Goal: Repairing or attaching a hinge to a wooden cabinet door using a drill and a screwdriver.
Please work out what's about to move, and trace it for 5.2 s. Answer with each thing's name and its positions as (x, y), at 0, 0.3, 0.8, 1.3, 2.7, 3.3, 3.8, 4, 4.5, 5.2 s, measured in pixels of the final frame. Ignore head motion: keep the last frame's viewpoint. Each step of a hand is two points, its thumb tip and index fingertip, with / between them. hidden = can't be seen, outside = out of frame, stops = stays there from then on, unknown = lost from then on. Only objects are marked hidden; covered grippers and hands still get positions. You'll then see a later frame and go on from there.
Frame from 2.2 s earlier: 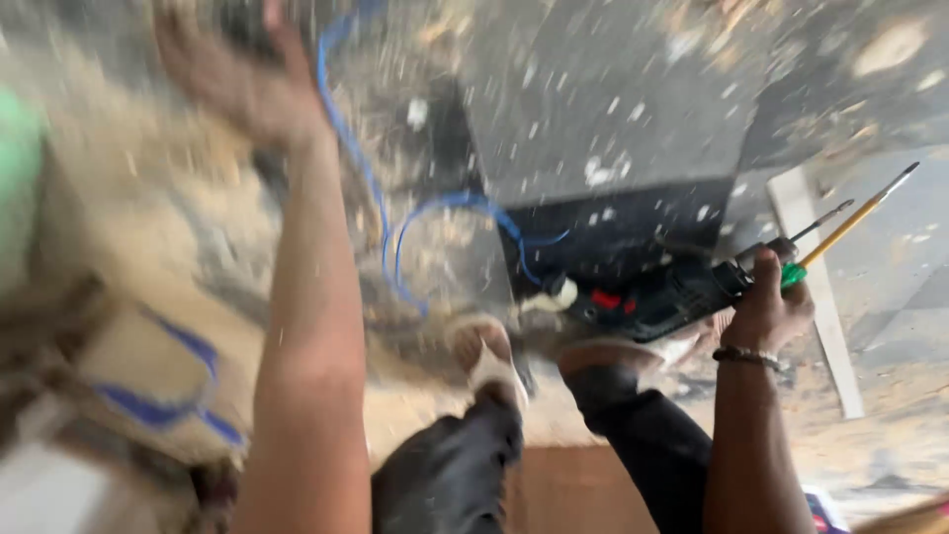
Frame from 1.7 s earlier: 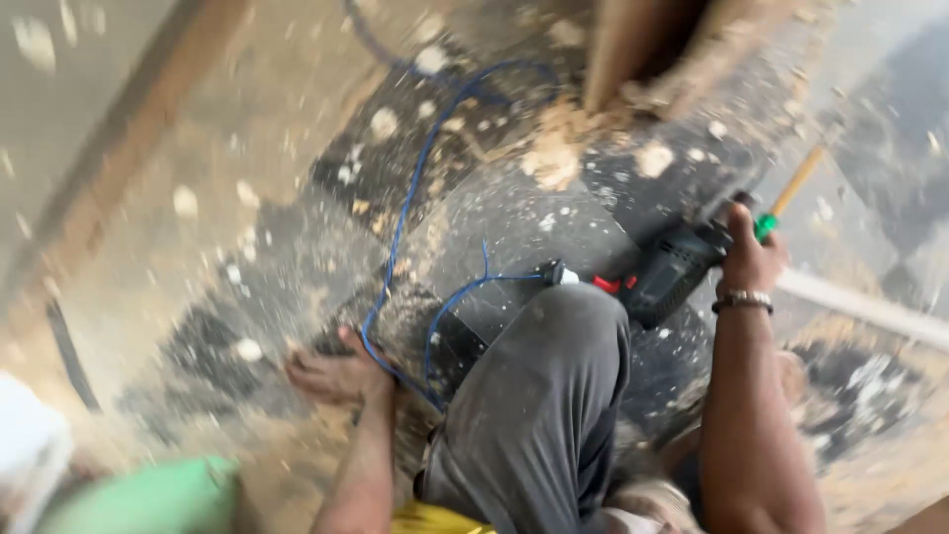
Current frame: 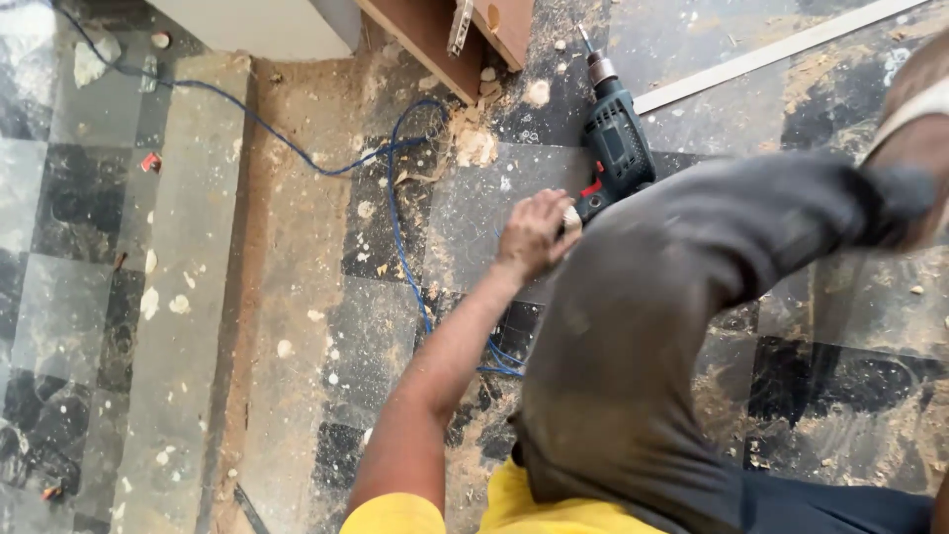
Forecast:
dark teal electric drill: (618, 145) (618, 145) (618, 145) (591, 101) (614, 85) (621, 89) (624, 82) (627, 74) (627, 101) (630, 130)
green and yellow screwdriver: hidden (889, 104) (693, 86) (634, 111) (644, 120) (611, 187) (616, 178) (621, 175) (634, 194) (636, 202)
strip of white tape: (571, 220) hidden hidden hidden (549, 163) (560, 158) (547, 156) (530, 163) (432, 189) hidden
left hand: (580, 233)/(568, 197) (573, 254)/(577, 207) (490, 225)/(496, 221) (529, 192)/(529, 174) (539, 125)/(531, 129) (544, 110)/(564, 141) (563, 153)/(558, 168) (546, 166)/(539, 180) (457, 185)/(445, 195) (407, 349)/(407, 373)
right hand: (941, 205)/(926, 211) (854, 134)/(852, 150) (669, 106)/(662, 125) (622, 121)/(617, 124) (612, 132)/(614, 145) (608, 166)/(585, 171) (613, 161)/(588, 170) (633, 153)/(606, 155) (645, 169)/(620, 164) (648, 178)/(619, 175)

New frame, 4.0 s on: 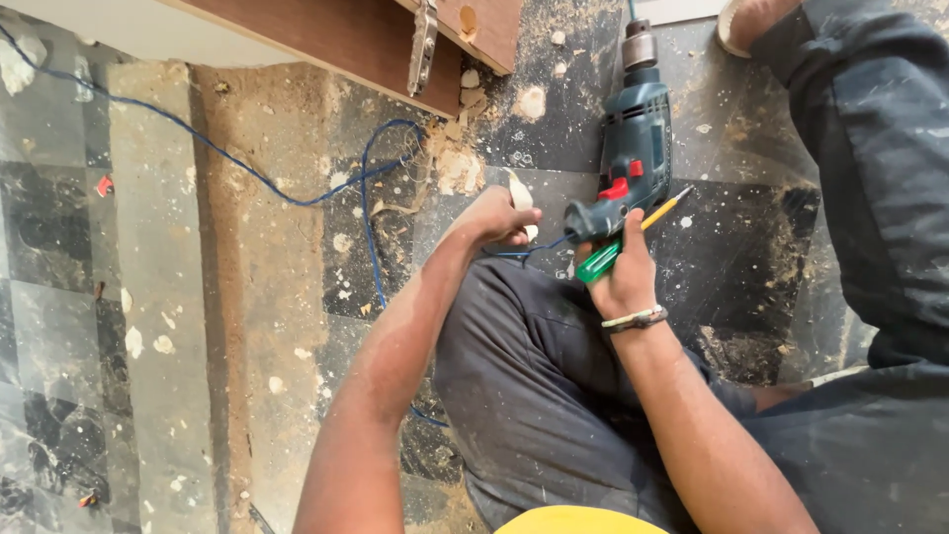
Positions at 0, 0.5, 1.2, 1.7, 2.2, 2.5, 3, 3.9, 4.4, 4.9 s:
dark teal electric drill: (635, 145) (636, 178) (641, 215) (647, 232) (657, 207) (670, 200) (649, 182) (549, 261) (549, 261) (541, 211)
green and yellow screwdriver: (630, 237) (647, 257) (649, 263) (650, 273) (630, 266) (644, 265) (652, 260) (684, 246) (625, 278) (591, 269)
blue power cord: (368, 230) (368, 230) (368, 230) (368, 230) (362, 229) (456, 255) (356, 293) (284, 271) (242, 358) (219, 318)
strip of white tape: (520, 199) (407, 247) hidden hidden hidden hidden hidden hidden hidden hidden
left hand: (539, 214)/(532, 227) (432, 251)/(422, 255) (396, 430)/(398, 456) (587, 364)/(544, 326) (501, 241)/(493, 249) (533, 328)/(515, 337) (396, 421)/(402, 420) (241, 313)/(254, 312) (373, 323)/(356, 310) (472, 245)/(475, 246)
right hand: (644, 212)/(611, 209) (661, 225)/(629, 220) (664, 236)/(627, 231) (663, 245)/(628, 239) (630, 241)/(606, 234) (641, 243)/(617, 240) (631, 246)/(616, 244) (654, 241)/(640, 231) (594, 280)/(589, 276) (572, 252)/(556, 251)

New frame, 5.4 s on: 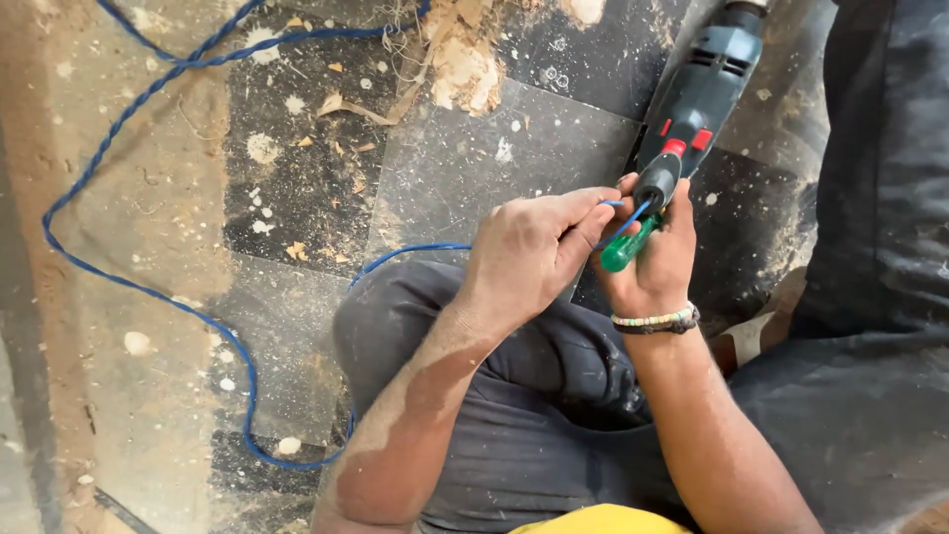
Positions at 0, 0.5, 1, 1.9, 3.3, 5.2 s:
dark teal electric drill: (697, 104) (708, 113) (691, 170) (707, 160) (563, 129) (546, 139)
green and yellow screwdriver: (629, 243) (629, 244) (617, 244) (629, 239) (730, 178) hidden
blue power cord: (67, 249) (58, 262) (100, 276) (84, 298) stops
left hand: (611, 208)/(618, 186) (602, 195)/(603, 187) (570, 194)/(549, 200) (573, 252)/(566, 218) (551, 176)/(562, 172) (550, 133)/(483, 105)
right hand: (691, 181)/(639, 186) (696, 185)/(646, 185) (614, 220)/(583, 217) (609, 224)/(593, 231) (708, 173)/(709, 145) unknown

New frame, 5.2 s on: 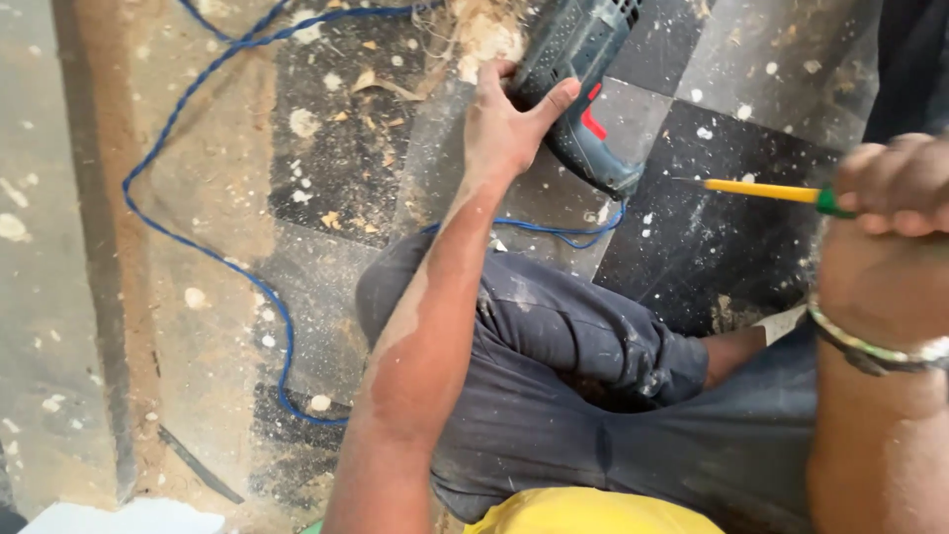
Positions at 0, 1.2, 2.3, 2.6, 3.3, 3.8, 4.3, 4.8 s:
dark teal electric drill: (572, 67) (576, 87) (579, 58) stops
green and yellow screwdriver: hidden (665, 207) (767, 204) outside (652, 168) (654, 158) (656, 161) (641, 181)
left hand: (576, 87)/(512, 64) (591, 82)/(527, 50) (737, 230)/(716, 226) (669, 278)/(672, 301) (544, 108)/(549, 98) (549, 103)/(554, 93) (550, 104)/(555, 91) (561, 108)/(567, 95)

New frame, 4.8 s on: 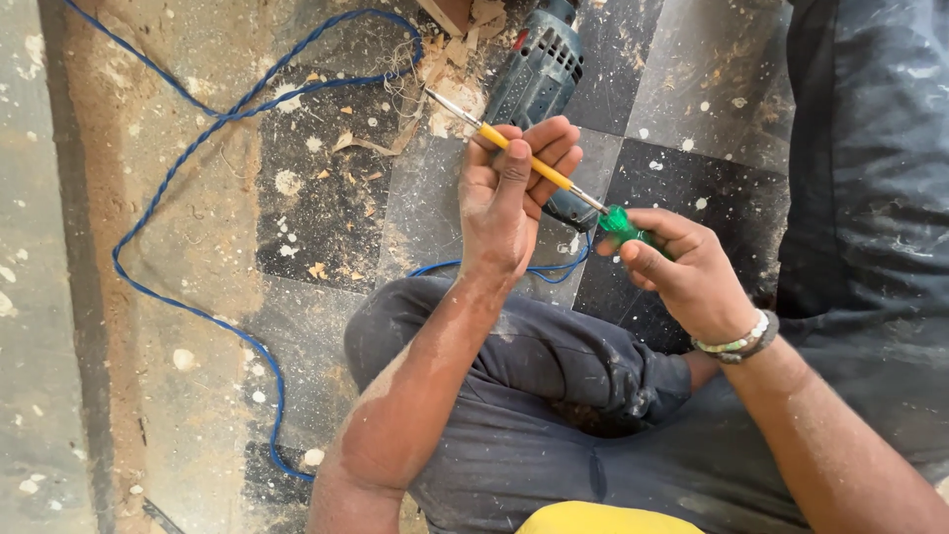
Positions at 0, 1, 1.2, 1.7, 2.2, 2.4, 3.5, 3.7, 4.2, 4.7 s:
dark teal electric drill: (534, 86) (534, 86) (534, 86) (534, 86) (534, 86) (534, 86) (517, 151) (507, 150) (512, 141) (553, 179)
green and yellow screwdriver: (593, 205) (620, 224) (693, 190) (694, 233) (665, 230) (627, 229) (603, 195) (591, 192) (614, 187) (593, 225)
left hand: (513, 147)/(517, 135) (588, 198)/(589, 180) (606, 185)/(620, 175) (639, 227)/(651, 219) (624, 219)/(645, 217) (588, 200)/(579, 201) (592, 201)/(599, 185) (592, 200)/(589, 181) (575, 178)/(578, 166) (556, 165)/(558, 142)
right hand: (627, 248)/(612, 223) (664, 242)/(643, 218) (767, 215)/(759, 195) (859, 237)/(793, 256) (802, 244)/(738, 276) (742, 239)/(696, 252) (636, 222)/(622, 250) (676, 196)/(650, 230) (732, 176)/(664, 206) (679, 257)/(647, 284)

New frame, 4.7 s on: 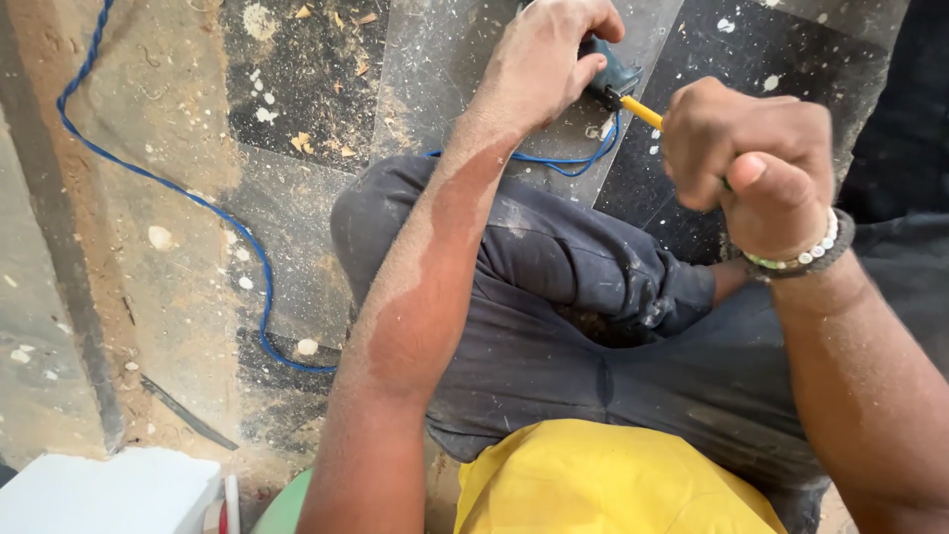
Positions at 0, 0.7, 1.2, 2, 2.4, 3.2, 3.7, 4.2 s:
dark teal electric drill: (605, 67) (602, 67) (550, 19) outside outside outside outside outside
green and yellow screwdriver: (655, 120) (641, 102) (666, 66) (647, 90) (654, 115) (644, 108) stops
left hand: (605, 60)/(612, 28) (603, 63)/(608, 37) (648, 90)/(652, 73) (651, 105)/(633, 79) (647, 126)/(640, 107) (633, 115)/(629, 99) (645, 124)/(622, 104) (617, 123)/(624, 106)
right hand: (775, 159)/(710, 202) (762, 83)/(731, 156) (756, 10)/(700, 39) (738, 72)/(706, 59) (763, 121)/(696, 125) (744, 74)/(684, 87) (726, 80)/(681, 135) (701, 73)/(654, 97)

